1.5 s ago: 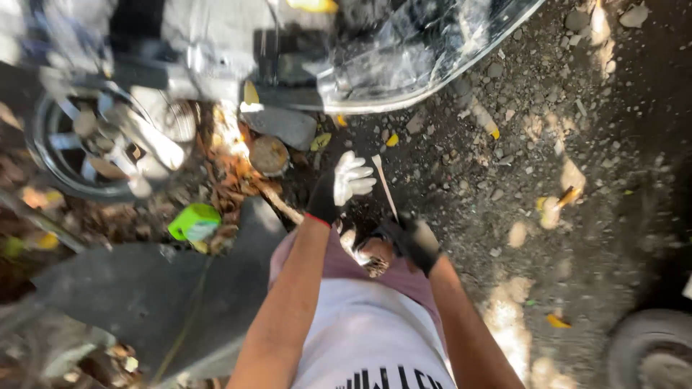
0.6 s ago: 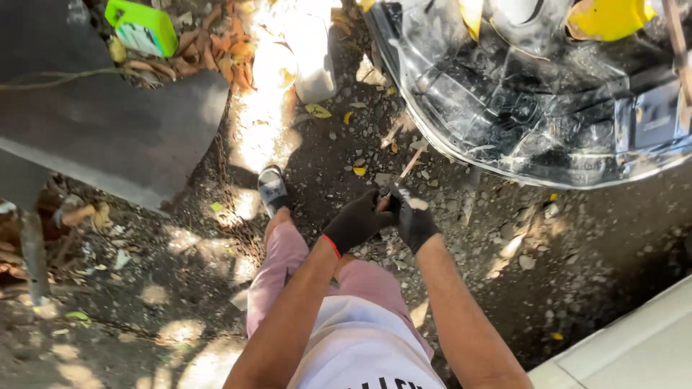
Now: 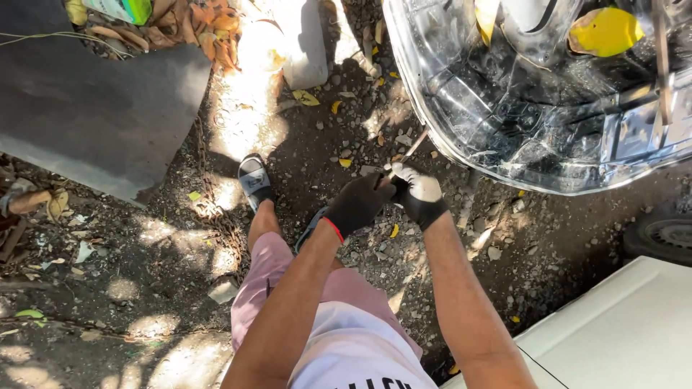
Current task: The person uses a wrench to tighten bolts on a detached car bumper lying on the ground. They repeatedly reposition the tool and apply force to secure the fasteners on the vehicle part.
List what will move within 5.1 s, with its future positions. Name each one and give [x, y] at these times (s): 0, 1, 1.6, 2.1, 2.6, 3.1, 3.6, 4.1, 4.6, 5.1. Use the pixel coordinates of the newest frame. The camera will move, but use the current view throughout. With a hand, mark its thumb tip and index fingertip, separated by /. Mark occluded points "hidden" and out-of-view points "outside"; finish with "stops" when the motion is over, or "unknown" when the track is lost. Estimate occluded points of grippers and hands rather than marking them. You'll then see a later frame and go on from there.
long flat-tipped screwdriver with reddish-brown handle: [398, 164] [392, 148] [392, 149] [381, 153] [386, 166] [385, 163] [387, 170] [387, 172] [382, 162] [383, 166]
left hand: [391, 188]/[383, 193] [381, 169]/[376, 176] [387, 164]/[380, 171] [359, 174]/[358, 172] [381, 191]/[379, 191] [378, 184]/[373, 191] [376, 197]/[383, 199] [378, 199]/[377, 200] [377, 172]/[366, 183] [379, 192]/[381, 193]
right hand: [404, 164]/[389, 166] [396, 149]/[384, 161] [392, 155]/[377, 163] [400, 124]/[385, 133] [399, 134]/[386, 143] [399, 136]/[389, 142] [404, 135]/[397, 144] [405, 133]/[399, 149] [399, 136]/[388, 139] [405, 123]/[394, 149]

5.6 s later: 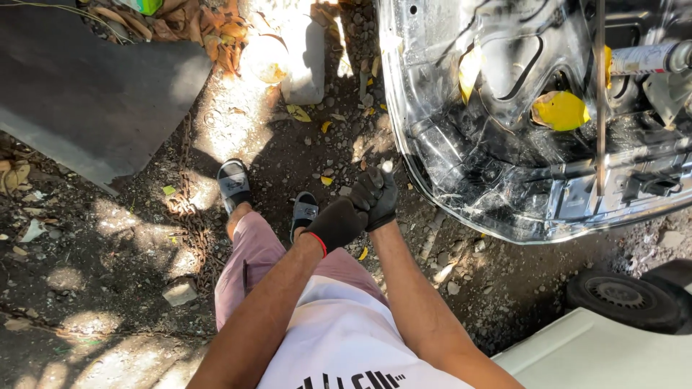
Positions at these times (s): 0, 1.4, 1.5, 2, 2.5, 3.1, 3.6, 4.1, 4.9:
long flat-tipped screwdriver with reddish-brown handle: [367, 193] [369, 177] [369, 177] [370, 184] [373, 186] [371, 188] [370, 186] [372, 192] [378, 196]
left hand: [359, 220]/[355, 221] [359, 195]/[351, 196] [351, 197]/[350, 194] [368, 204]/[362, 210] [363, 206]/[355, 211] [362, 210]/[362, 212] [351, 211]/[340, 210] [365, 189]/[370, 186] [375, 209]/[368, 204]
right hand: [382, 165]/[380, 182] [376, 149]/[361, 166] [378, 149]/[363, 166] [370, 158]/[360, 168] [389, 161]/[373, 169] [383, 164]/[380, 180] [370, 169]/[355, 182] [364, 178]/[340, 183] [366, 192]/[350, 192]

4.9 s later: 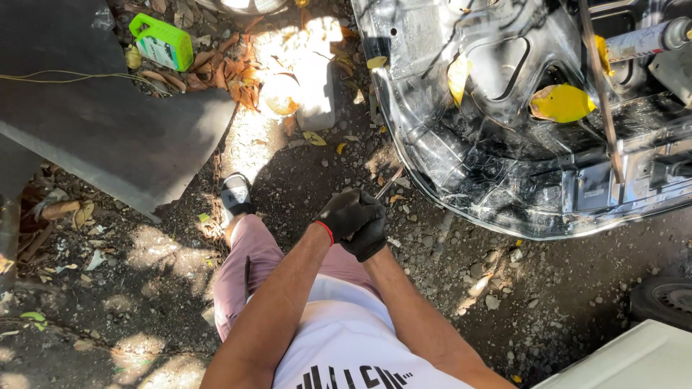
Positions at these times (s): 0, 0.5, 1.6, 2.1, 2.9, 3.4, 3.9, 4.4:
long flat-tipped screwdriver with reddish-brown handle: [376, 197] [364, 196] [362, 189] [360, 197] [367, 193] stops
left hand: [375, 209]/[369, 206] [331, 225]/[323, 222] [363, 204]/[354, 207] [361, 217]/[347, 209] [371, 215]/[363, 198] [368, 221]/[359, 208] [368, 214]/[359, 210] [365, 211]/[358, 217]
right hand: [364, 194]/[348, 195] [358, 181]/[345, 203] [355, 190]/[344, 189] [355, 200]/[341, 199] [347, 203]/[337, 198] [359, 202]/[346, 200] [364, 203]/[347, 197] [356, 208]/[344, 204]

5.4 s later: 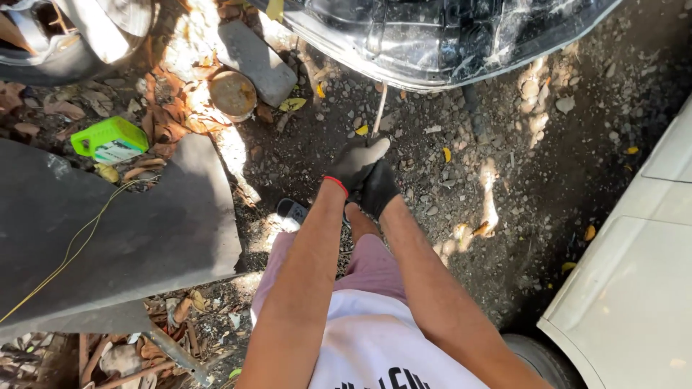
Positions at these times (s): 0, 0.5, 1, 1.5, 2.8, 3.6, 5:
left hand: [388, 143]/[387, 150] [387, 141]/[376, 154] [392, 138]/[368, 141] [372, 143]/[371, 156] [378, 132]/[369, 148] [374, 139]/[371, 149] [366, 147]/[368, 149]
right hand: [382, 150]/[363, 168] [381, 140]/[359, 150] [376, 145]/[356, 157] [368, 151]/[352, 155] [367, 141]/[360, 162] [365, 148]/[352, 160] [365, 156]/[351, 163]

